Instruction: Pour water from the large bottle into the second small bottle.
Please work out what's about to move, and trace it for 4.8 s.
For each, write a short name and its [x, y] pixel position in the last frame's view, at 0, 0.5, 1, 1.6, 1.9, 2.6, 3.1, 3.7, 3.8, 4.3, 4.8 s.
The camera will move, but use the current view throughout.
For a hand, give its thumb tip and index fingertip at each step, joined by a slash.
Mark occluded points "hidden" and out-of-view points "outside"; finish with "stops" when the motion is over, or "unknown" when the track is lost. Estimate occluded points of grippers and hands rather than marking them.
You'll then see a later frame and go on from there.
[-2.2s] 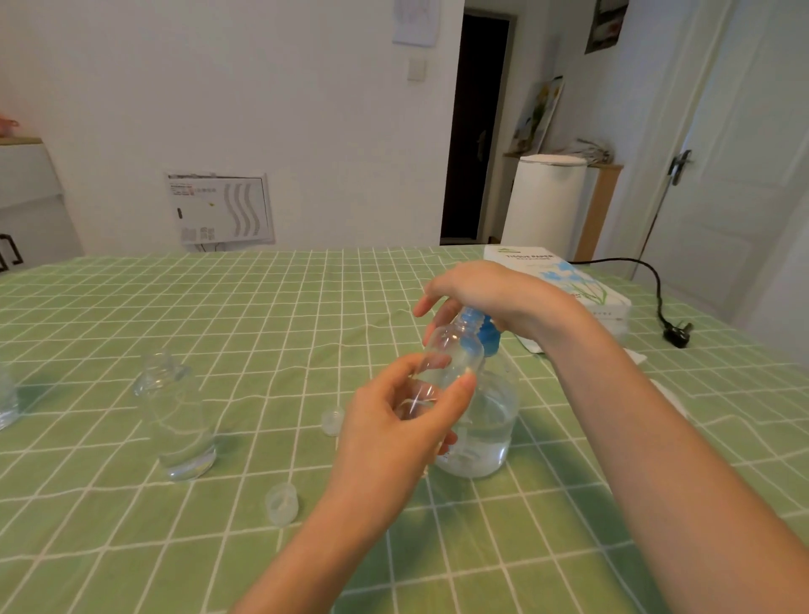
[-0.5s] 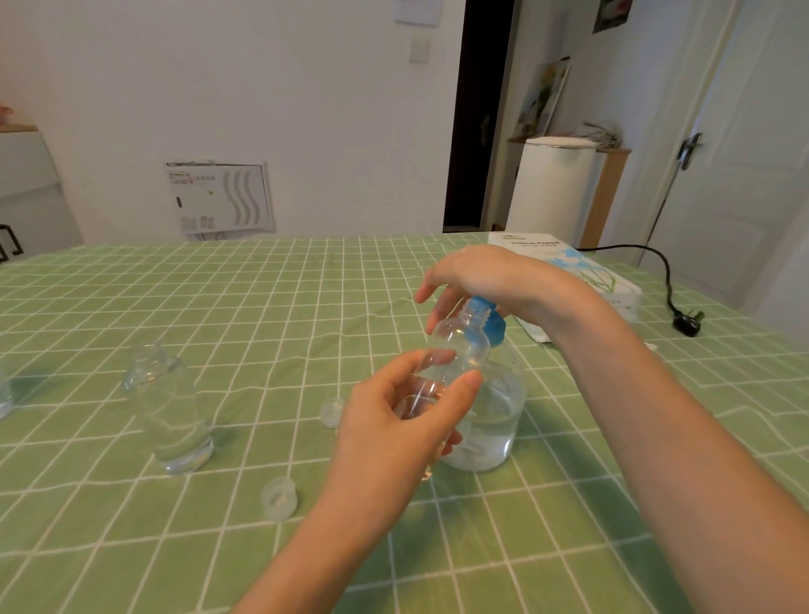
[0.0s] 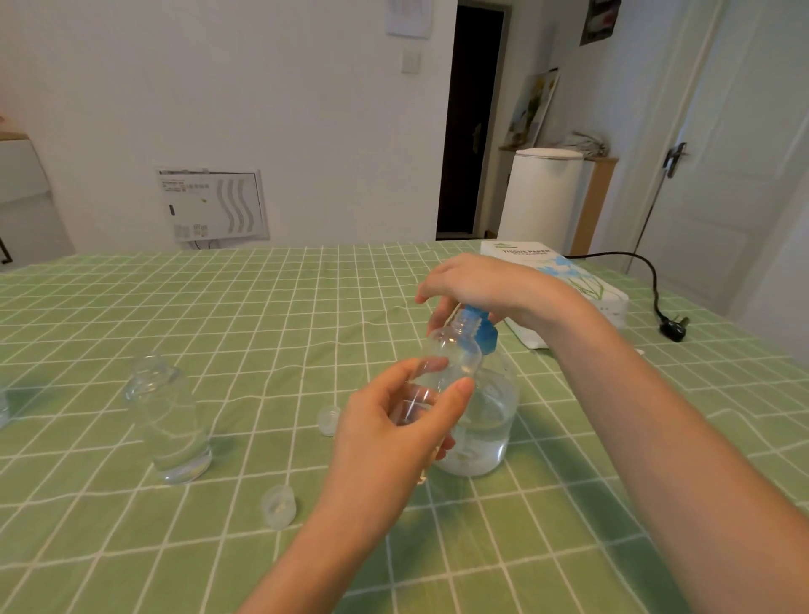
right hand: [418, 293]/[415, 303] [420, 304]/[409, 324] [427, 289]/[412, 304] [424, 289]/[416, 303] [430, 295]/[408, 306] [427, 294]/[413, 301] [426, 281]/[429, 291] [431, 286]/[424, 304] [431, 291]/[422, 308] [432, 281]/[437, 286] [414, 301]/[426, 304]

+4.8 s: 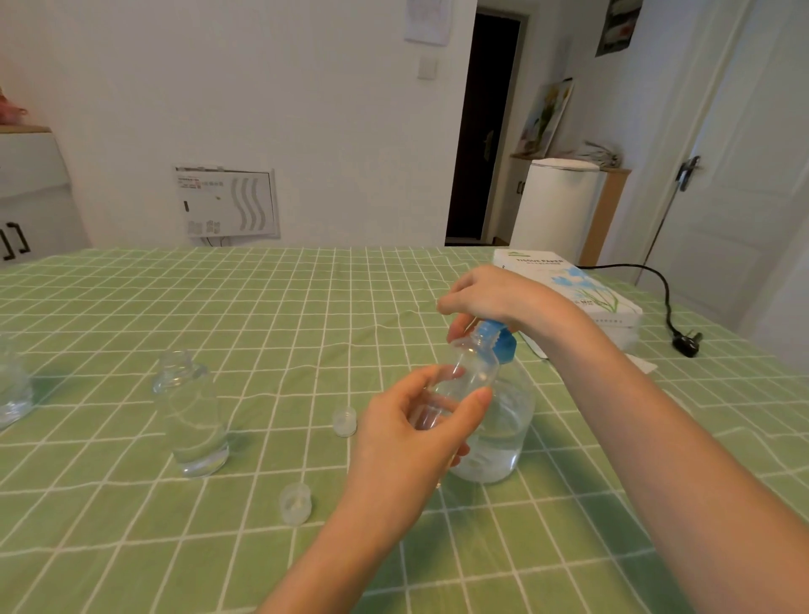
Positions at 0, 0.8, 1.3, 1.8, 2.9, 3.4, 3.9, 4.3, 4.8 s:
right hand: [432, 306]/[443, 309] [428, 316]/[435, 312] [436, 298]/[437, 302] [437, 298]/[436, 302] [445, 290]/[444, 293] [435, 297]/[433, 299] [440, 297]/[438, 302] [443, 286]/[442, 289] [443, 304]/[440, 309]

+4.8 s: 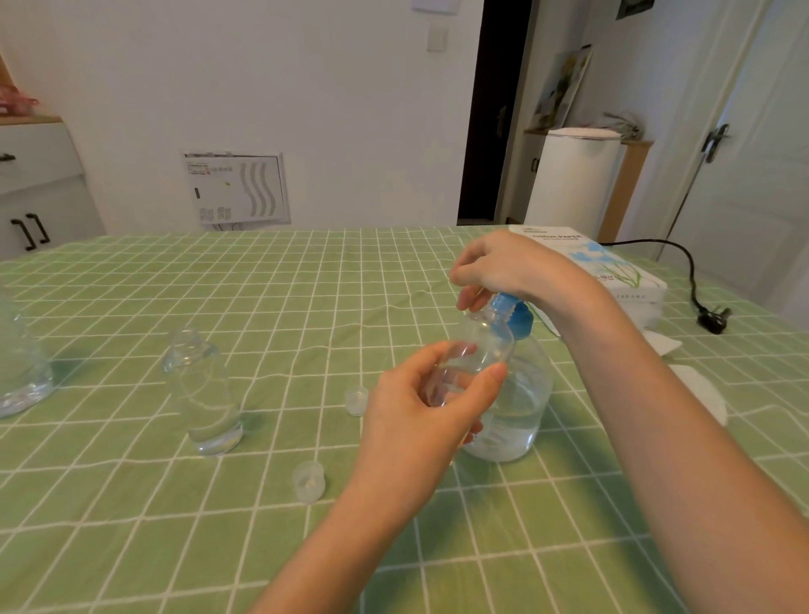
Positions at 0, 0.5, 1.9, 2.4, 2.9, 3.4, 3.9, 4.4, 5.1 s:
right hand: [455, 280]/[452, 286] [453, 264]/[447, 267] [460, 249]/[456, 264] [448, 255]/[444, 279] [452, 284]/[453, 287] [450, 273]/[448, 286] [452, 286]/[445, 293] [449, 282]/[443, 288] [446, 278]/[441, 286]

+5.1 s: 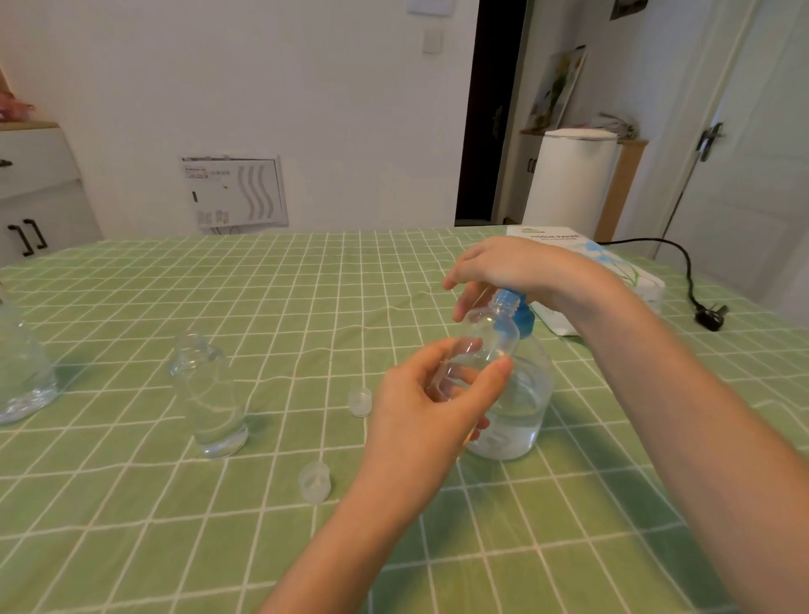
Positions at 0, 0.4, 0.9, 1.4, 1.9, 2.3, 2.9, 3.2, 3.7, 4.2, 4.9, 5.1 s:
right hand: [447, 279]/[441, 287] [448, 282]/[444, 287] [446, 279]/[443, 286] [452, 267]/[457, 279] [446, 285]/[442, 291] [446, 273]/[445, 281] [450, 274]/[442, 283] [450, 272]/[441, 285] [452, 277]/[440, 289] [450, 277]/[439, 286] [445, 278]/[445, 282] [448, 288]/[441, 296]

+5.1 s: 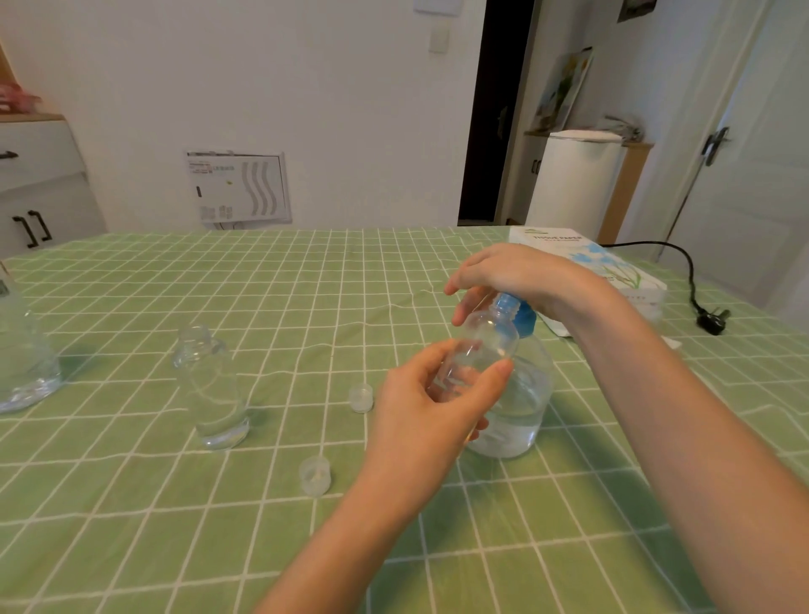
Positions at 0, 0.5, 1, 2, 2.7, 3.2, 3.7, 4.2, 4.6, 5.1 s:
left hand: [515, 363]/[508, 346] [512, 356]/[498, 330] [514, 361]/[506, 341] [516, 359]/[499, 330] [512, 365]/[503, 342] [515, 359]/[499, 331] [519, 366]/[504, 340] [519, 360]/[503, 330] [515, 365]/[507, 346] [516, 356]/[501, 329]
right hand: [451, 286]/[444, 294] [447, 275]/[446, 283] [457, 271]/[443, 282] [459, 265]/[463, 274] [455, 280]/[447, 287] [452, 273]/[457, 278] [458, 285]/[443, 297] [459, 270]/[451, 282] [457, 283]/[442, 294] [452, 274]/[450, 280]

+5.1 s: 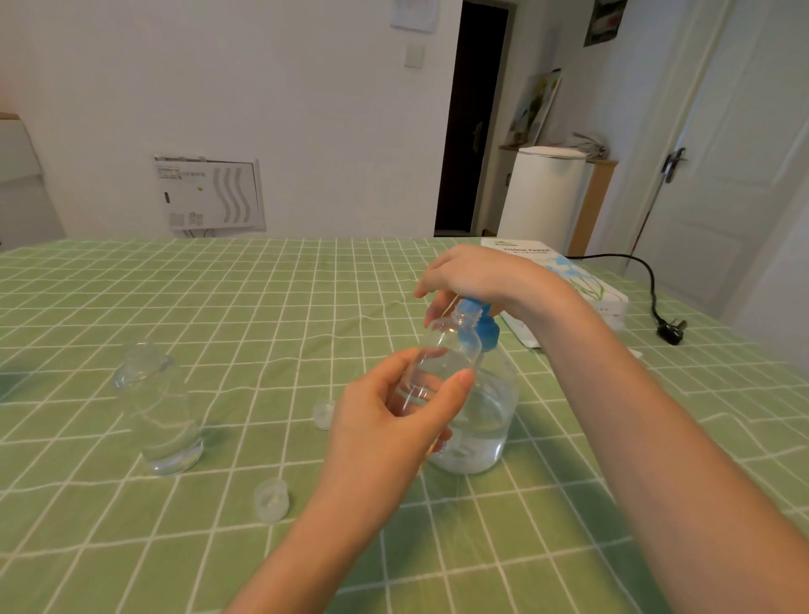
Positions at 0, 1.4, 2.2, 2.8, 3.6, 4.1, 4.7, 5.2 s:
left hand: [476, 372]/[463, 344] [477, 373]/[466, 346] [477, 376]/[469, 348] [477, 377]/[471, 356] [478, 378]/[475, 361] [482, 374]/[470, 347] [475, 378]/[469, 349] [477, 376]/[473, 357]

